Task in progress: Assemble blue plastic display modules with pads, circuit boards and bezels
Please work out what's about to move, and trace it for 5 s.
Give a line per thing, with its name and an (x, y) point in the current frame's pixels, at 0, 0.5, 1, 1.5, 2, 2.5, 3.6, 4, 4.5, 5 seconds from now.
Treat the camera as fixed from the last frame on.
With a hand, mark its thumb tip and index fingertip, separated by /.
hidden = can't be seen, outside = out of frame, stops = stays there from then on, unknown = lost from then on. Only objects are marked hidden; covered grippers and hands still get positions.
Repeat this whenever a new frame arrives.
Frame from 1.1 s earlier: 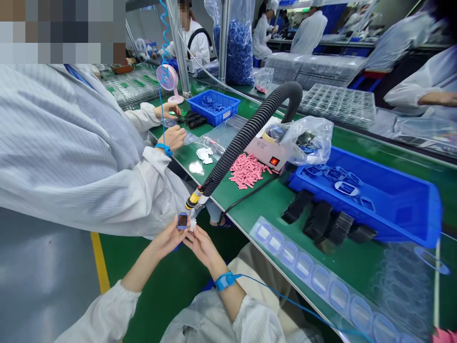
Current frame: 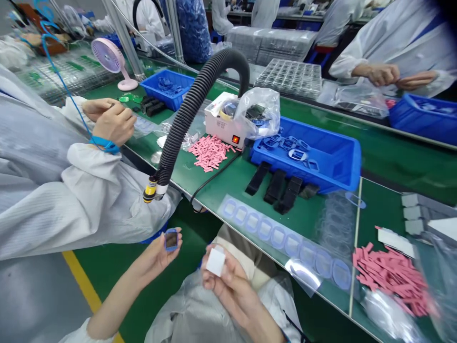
blue display housing: (171, 240) (318, 298) (397, 327) (394, 321) (388, 321) (365, 320) (372, 323) (384, 328) (383, 322) (388, 323)
white rectangular pad: (216, 262) (377, 307) (428, 324) outside (386, 323) (366, 320) (372, 320) (383, 326) (383, 320) (388, 323)
pink connector strip: hidden hidden hidden hidden hidden hidden (397, 342) outside outside outside
left hand: (171, 233)/(177, 230) (304, 287)/(318, 278) (385, 315)/(387, 298) (389, 322)/(378, 293) (393, 335)/(380, 298) (360, 313)/(355, 296) (362, 307)/(366, 298) (374, 314)/(373, 303) (373, 310)/(367, 293) (384, 324)/(367, 294)
right hand: (222, 268)/(210, 250) (396, 307)/(344, 286) (446, 326)/(397, 312) outside outside/(383, 329) (388, 282)/(392, 288) (408, 341)/outside outside outside/(383, 341) (385, 342)/(410, 323)

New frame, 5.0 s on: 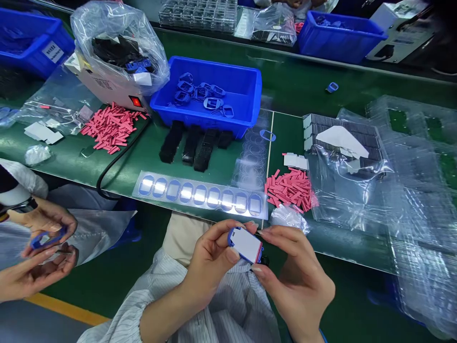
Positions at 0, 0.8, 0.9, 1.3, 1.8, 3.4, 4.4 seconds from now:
blue display housing: (246, 245) (248, 252) (248, 252) (246, 252) (242, 254) (191, 225) (189, 279)
white rectangular pad: (246, 245) (249, 252) (249, 252) (239, 253) hidden hidden hidden
blue oval bezel: (268, 134) (268, 134) (268, 134) (268, 134) (268, 134) (268, 134) (278, 181)
left hand: (238, 249)/(240, 226) (241, 261)/(243, 232) (236, 258)/(241, 223) (235, 273)/(258, 264) (236, 261)/(250, 248) (187, 217)/(200, 214) (189, 276)/(202, 265)
right hand: (251, 259)/(262, 236) (256, 267)/(262, 243) (255, 268)/(262, 245) (244, 260)/(248, 250) (239, 268)/(249, 240) (233, 246)/(219, 237) (268, 188)/(267, 186)

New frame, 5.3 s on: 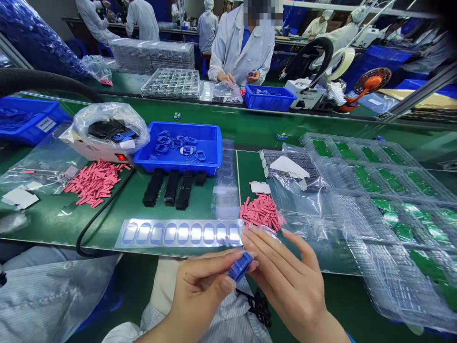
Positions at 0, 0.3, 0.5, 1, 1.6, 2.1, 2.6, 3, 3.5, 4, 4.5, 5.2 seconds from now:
blue display housing: (241, 266) (261, 269) (257, 218) (197, 266) (120, 329) outside (61, 293) outside outside (39, 312) (112, 313) (187, 259)
blue oval bezel: (271, 224) (286, 228) (352, 207) (407, 253) (167, 300) (20, 310) (89, 290) (22, 323) (40, 295) (78, 322) (141, 293) (219, 254)
left hand: (239, 274)/(245, 256) (259, 281)/(271, 261) (253, 219)/(258, 206) (249, 145)/(251, 140) (106, 329)/(130, 307) outside (50, 298)/(56, 287) outside outside (39, 313)/(46, 296) (99, 305)/(122, 288) (176, 254)/(190, 242)
right hand: (251, 258)/(241, 244) (279, 239)/(273, 222) (336, 218)/(347, 200) (397, 261)/(382, 236) (185, 290)/(170, 281) (36, 290)/(23, 299) (94, 282)/(89, 283) (37, 304)/(28, 313) (44, 284)/(37, 288) (93, 301)/(82, 316) (175, 267)/(152, 275) (235, 246)/(218, 242)

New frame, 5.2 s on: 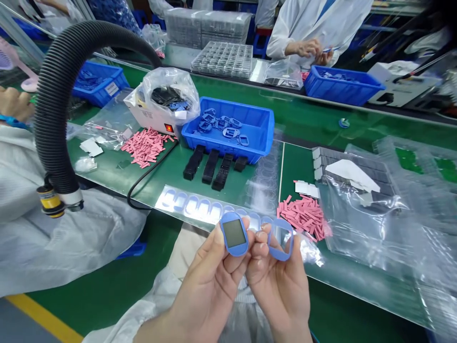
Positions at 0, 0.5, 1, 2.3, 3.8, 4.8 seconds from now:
blue display housing: (234, 233) (227, 232) (229, 233) (229, 236) (253, 260) (249, 260)
blue oval bezel: (281, 239) (272, 234) (276, 238) (235, 235) (253, 256) (249, 254)
left hand: (222, 225)/(241, 218) (216, 225)/(234, 217) (217, 224)/(237, 219) (229, 241)/(233, 225) (263, 271)/(260, 250) (244, 260)/(250, 255)
right hand: (291, 237)/(267, 228) (284, 230)/(261, 223) (286, 234)/(264, 226) (237, 249)/(243, 220) (261, 258)/(254, 255) (259, 262)/(257, 254)

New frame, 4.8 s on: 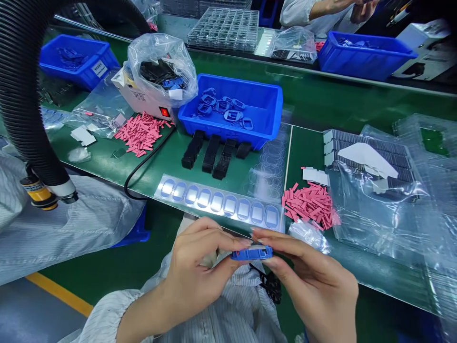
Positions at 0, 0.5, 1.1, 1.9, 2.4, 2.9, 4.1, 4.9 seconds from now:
blue display housing: (252, 253) (253, 252) (252, 236) (251, 243) (256, 246) (257, 254) hidden hidden
left hand: (247, 254)/(254, 250) (248, 257)/(244, 253) (247, 241)/(244, 240) (248, 251)/(242, 240) (251, 253)/(251, 242) (253, 274)/(251, 225) unknown
right hand: (263, 255)/(262, 248) (266, 259)/(263, 254) (257, 251)/(259, 232) (256, 245)/(257, 240) (269, 250)/(265, 243) (266, 260)/(270, 244) outside/(433, 254) outside

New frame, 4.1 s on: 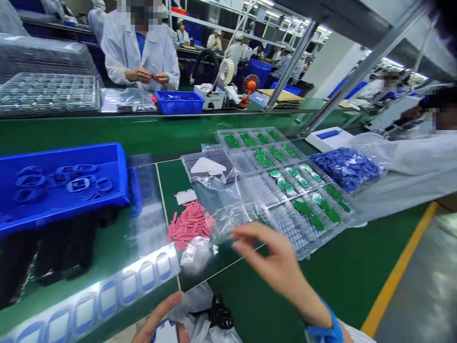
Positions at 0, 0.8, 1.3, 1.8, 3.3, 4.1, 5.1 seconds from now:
blue display housing: hidden hidden (158, 337) outside (137, 342) outside (159, 341)
white rectangular pad: hidden hidden (159, 337) (138, 342) hidden hidden hidden
green circuit board: hidden (321, 208) (180, 293) (165, 295) (151, 335) outside outside
right hand: (240, 239)/(235, 232) (320, 216)/(315, 211) (191, 297)/(179, 282) (175, 310)/(157, 284) (173, 332)/(142, 331) outside/(147, 337) (173, 329)/(167, 319)

